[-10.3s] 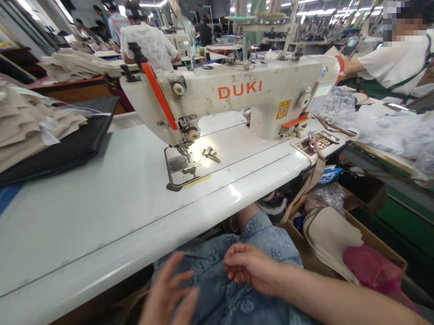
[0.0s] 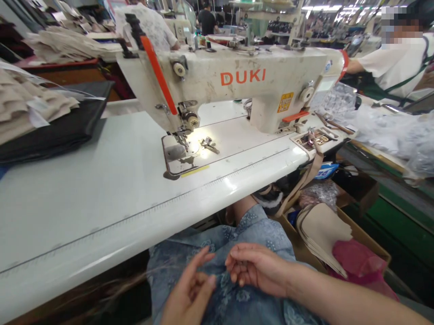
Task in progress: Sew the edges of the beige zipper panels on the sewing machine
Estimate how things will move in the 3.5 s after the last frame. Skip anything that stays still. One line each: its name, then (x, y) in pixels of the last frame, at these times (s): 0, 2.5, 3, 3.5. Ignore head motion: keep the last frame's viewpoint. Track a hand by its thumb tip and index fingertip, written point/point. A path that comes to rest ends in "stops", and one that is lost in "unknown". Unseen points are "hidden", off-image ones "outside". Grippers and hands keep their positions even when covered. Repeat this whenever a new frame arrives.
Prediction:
small metal bobbin: hidden (250, 223) (218, 263) outside
loose beige thread: (139, 278) hidden hidden outside
right hand: (230, 255)/(229, 265) (249, 228)/(246, 221) (220, 271)/(206, 241) unknown

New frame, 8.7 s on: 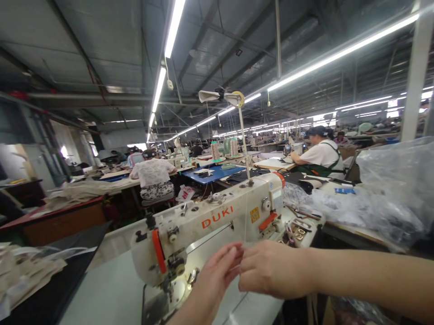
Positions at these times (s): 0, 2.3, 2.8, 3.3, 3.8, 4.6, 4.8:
left hand: (237, 253)/(239, 250) outside/(227, 321) outside outside outside outside/(228, 324) outside/(226, 322)
right hand: (247, 289)/(255, 294) (220, 193)/(221, 195) (225, 201)/(228, 205) (220, 202)/(220, 206) (215, 200)/(217, 204) (223, 197)/(225, 201) (214, 195)/(215, 199)

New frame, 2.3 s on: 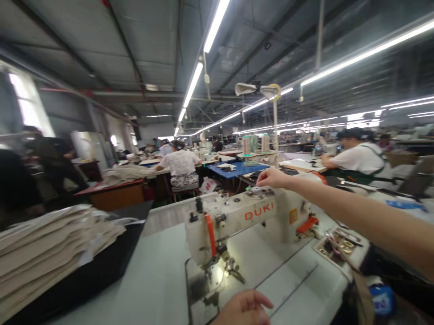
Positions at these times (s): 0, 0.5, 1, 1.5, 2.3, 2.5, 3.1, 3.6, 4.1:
left hand: (272, 321)/(270, 311) outside/(275, 321) outside/(275, 318) outside/(274, 317) outside/(272, 315) outside/(271, 312) outside/(271, 314) outside/(270, 312) outside/(270, 310)
right hand: (259, 184)/(259, 186) (265, 193)/(267, 197) (260, 193)/(260, 197) (256, 191)/(256, 194) (262, 188)/(265, 193) (254, 185)/(254, 190) stops

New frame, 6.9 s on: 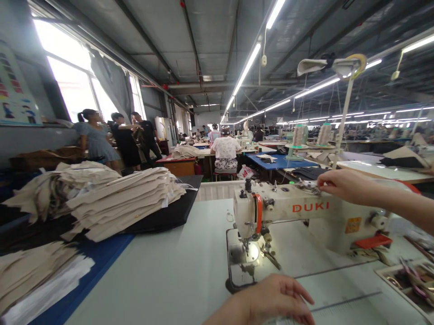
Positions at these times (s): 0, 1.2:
right hand: (321, 185)/(320, 191) (301, 176)/(304, 183)

